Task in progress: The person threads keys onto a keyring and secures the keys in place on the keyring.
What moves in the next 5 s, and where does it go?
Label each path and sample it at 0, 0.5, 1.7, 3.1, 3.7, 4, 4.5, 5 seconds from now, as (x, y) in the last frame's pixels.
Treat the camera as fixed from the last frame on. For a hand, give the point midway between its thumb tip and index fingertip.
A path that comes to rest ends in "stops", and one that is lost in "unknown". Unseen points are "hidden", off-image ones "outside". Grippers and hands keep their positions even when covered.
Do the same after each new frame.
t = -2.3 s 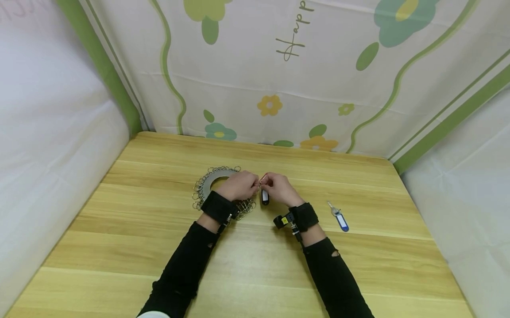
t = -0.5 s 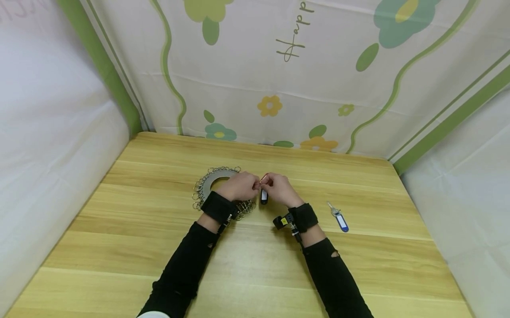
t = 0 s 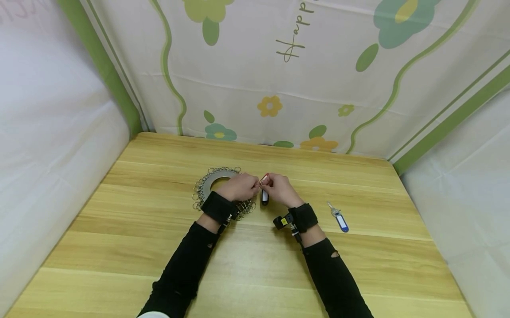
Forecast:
key with black tag: (265, 196) (265, 197) (275, 197) (269, 192) stops
left hand: (256, 190) (258, 191) (255, 190) (233, 188) (231, 190) (245, 198) stops
right hand: (262, 188) (261, 188) (264, 191) (273, 186) (300, 200) (302, 217) (304, 228) (302, 223)

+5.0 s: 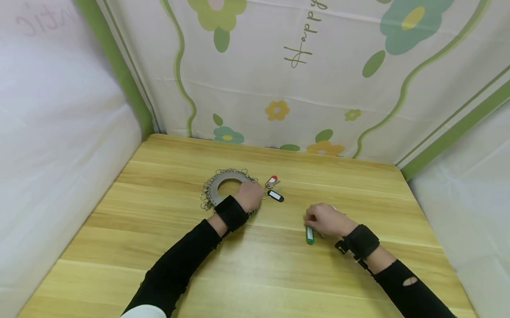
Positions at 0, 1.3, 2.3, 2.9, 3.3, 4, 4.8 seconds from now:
key with green tag: (310, 234) (286, 196) (271, 193) (269, 194) (270, 196) stops
left hand: (254, 201) (259, 197) (263, 192) stops
right hand: (307, 226) (282, 188) (265, 187) (263, 190) stops

